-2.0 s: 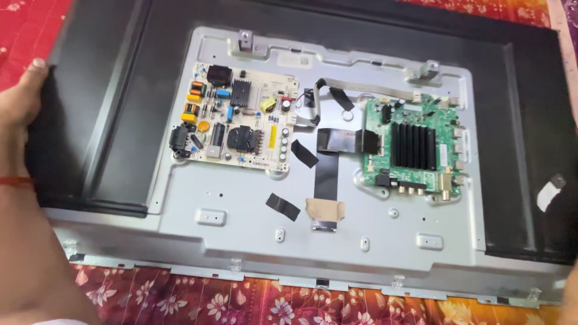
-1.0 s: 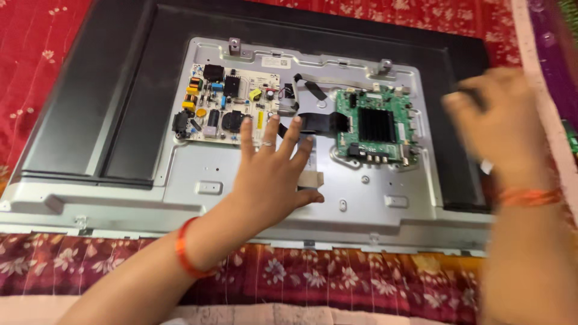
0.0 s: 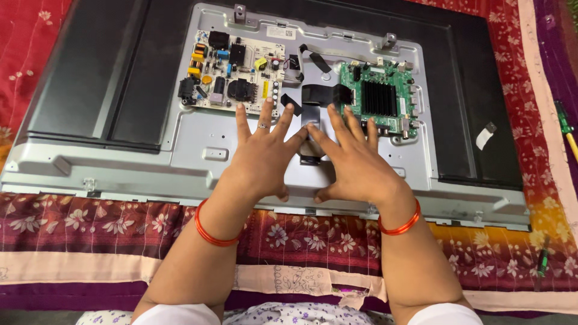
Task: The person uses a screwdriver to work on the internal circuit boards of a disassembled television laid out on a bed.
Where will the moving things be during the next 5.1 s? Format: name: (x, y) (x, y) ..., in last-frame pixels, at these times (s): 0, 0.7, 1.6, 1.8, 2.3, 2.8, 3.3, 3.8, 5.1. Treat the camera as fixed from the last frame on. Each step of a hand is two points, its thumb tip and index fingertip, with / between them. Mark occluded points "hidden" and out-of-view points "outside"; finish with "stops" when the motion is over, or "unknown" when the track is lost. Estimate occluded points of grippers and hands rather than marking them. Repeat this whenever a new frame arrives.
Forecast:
left hand: (281, 200)/(306, 127) (296, 200)/(312, 131) (312, 176)/(307, 155) (309, 198)/(315, 156) (316, 201)/(352, 161) (323, 222)/(345, 202) (323, 210)/(341, 196) (318, 209)/(338, 195) (337, 195)/(344, 172)
right hand: (316, 204)/(307, 124) (316, 199)/(317, 128) (339, 126)/(348, 115) (342, 125)/(348, 118) (344, 127)/(349, 119) (343, 131)/(352, 117) (345, 126)/(353, 113) (344, 124)/(358, 106) (528, 264)/(542, 257)

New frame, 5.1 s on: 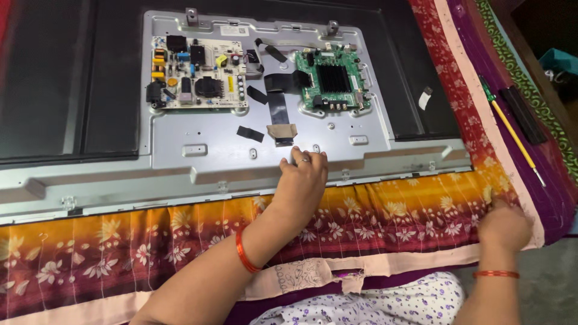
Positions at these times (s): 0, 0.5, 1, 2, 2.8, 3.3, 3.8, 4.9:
opened flat-screen television: (256, 88) (256, 88) (256, 88) (256, 88) (256, 88) (254, 75) (254, 77) (251, 86)
green-handled metal pry tool: hidden (409, 92) (322, 46) (267, 61) (319, 36) hidden hidden hidden
left hand: (312, 178)/(315, 155) (307, 177)/(310, 168) (273, 116)/(269, 104) (257, 100)/(260, 114) (198, 80)/(194, 82) (20, 87)/outside outside (211, 91)/(171, 63)
right hand: (485, 210)/(495, 202) (414, 83)/(412, 65) (328, 59)/(314, 39) (288, 52)/(264, 50) (311, 50)/(305, 42) (478, 64)/(482, 68) (473, 95)/(478, 94) (434, 22)/(427, 20)

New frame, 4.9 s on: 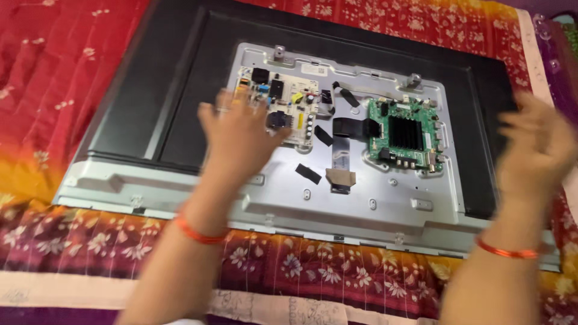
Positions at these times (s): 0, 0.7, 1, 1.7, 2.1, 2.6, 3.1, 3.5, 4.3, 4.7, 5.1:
green-handled metal pry tool: hidden (342, 142) (330, 136) (325, 139) (322, 141) (320, 141) (320, 144) (321, 126) (312, 120) (313, 123) (325, 126)
left hand: (289, 133)/(261, 101) (290, 166)/(283, 119) (290, 166)/(281, 120) (291, 168)/(280, 119) (292, 167)/(281, 119) (293, 168)/(294, 127) (292, 147)/(292, 134) (289, 139)/(289, 136) (296, 135)/(292, 133) (297, 134)/(294, 133) (305, 138)/(301, 136)
right hand: (531, 118)/(521, 111) (321, 132)/(320, 128) (312, 136)/(311, 130) (309, 138)/(307, 133) (305, 139)/(305, 134) (306, 138)/(308, 136) (305, 141)/(305, 137) (308, 133)/(311, 116) outside outside outside

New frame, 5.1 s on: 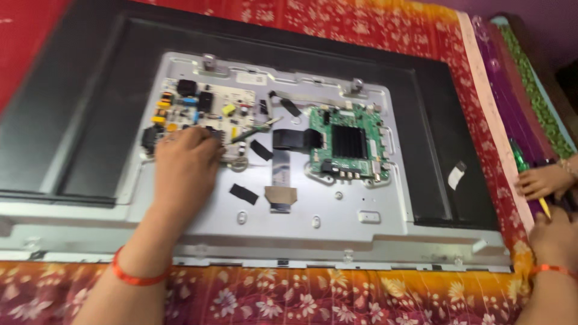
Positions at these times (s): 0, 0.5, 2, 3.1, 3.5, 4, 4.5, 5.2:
green-handled metal pry tool: (244, 135) (240, 134) (245, 136) outside outside (230, 148) (281, 167) (273, 173)
long yellow paintbrush: (545, 208) hidden outside outside (2, 295) (23, 282) stops
left hand: (222, 151)/(218, 150) (215, 152)/(213, 150) (219, 152)/(217, 150) outside outside (197, 169)/(194, 171) (245, 177)/(246, 167) (245, 178)/(241, 176)
right hand: (537, 207)/(550, 206) (541, 229)/(547, 237) (498, 281)/(487, 271) (36, 279)/outside (50, 305)/(55, 283) (259, 194)/(249, 161) (297, 163)/(278, 164) (289, 168)/(278, 168)

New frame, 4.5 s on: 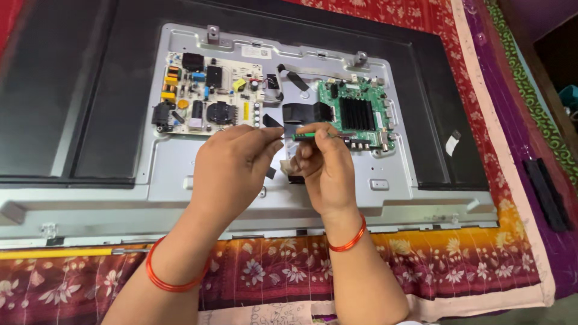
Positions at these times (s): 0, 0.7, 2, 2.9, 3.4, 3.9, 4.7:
green-handled metal pry tool: (312, 135) (303, 142) (287, 127) (271, 121) stops
left hand: (279, 145)/(278, 135) (277, 146)/(272, 144) (216, 124)/(213, 120) (235, 150)/(237, 112) (239, 154)/(236, 110) stops
right hand: (326, 132)/(306, 133) (319, 136)/(305, 138) (294, 125)/(285, 122) (267, 118)/(260, 114) (269, 121)/(258, 117) stops

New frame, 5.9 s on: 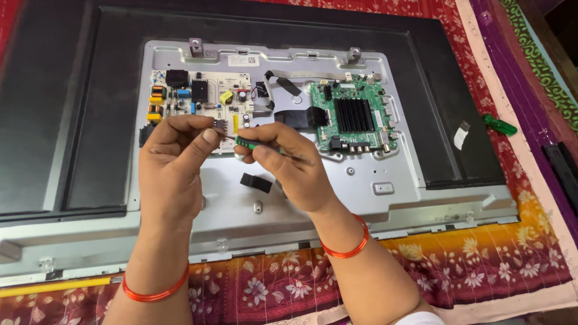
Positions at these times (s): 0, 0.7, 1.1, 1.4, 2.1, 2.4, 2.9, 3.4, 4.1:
green-handled metal pry tool: (256, 146) (267, 138) (258, 145) (255, 146) stops
left hand: (211, 134)/(207, 122) (202, 140)/(200, 126) (211, 147)/(215, 131) (213, 148)/(218, 130) (223, 153)/(225, 131) (223, 155)/(226, 129) (225, 156)/(226, 128) (228, 164)/(226, 126) (231, 166)/(227, 127)
right hand: (260, 149)/(245, 137) (266, 137)/(254, 129) (252, 147)/(244, 137) (249, 147)/(243, 136) (246, 149)/(242, 137) stops

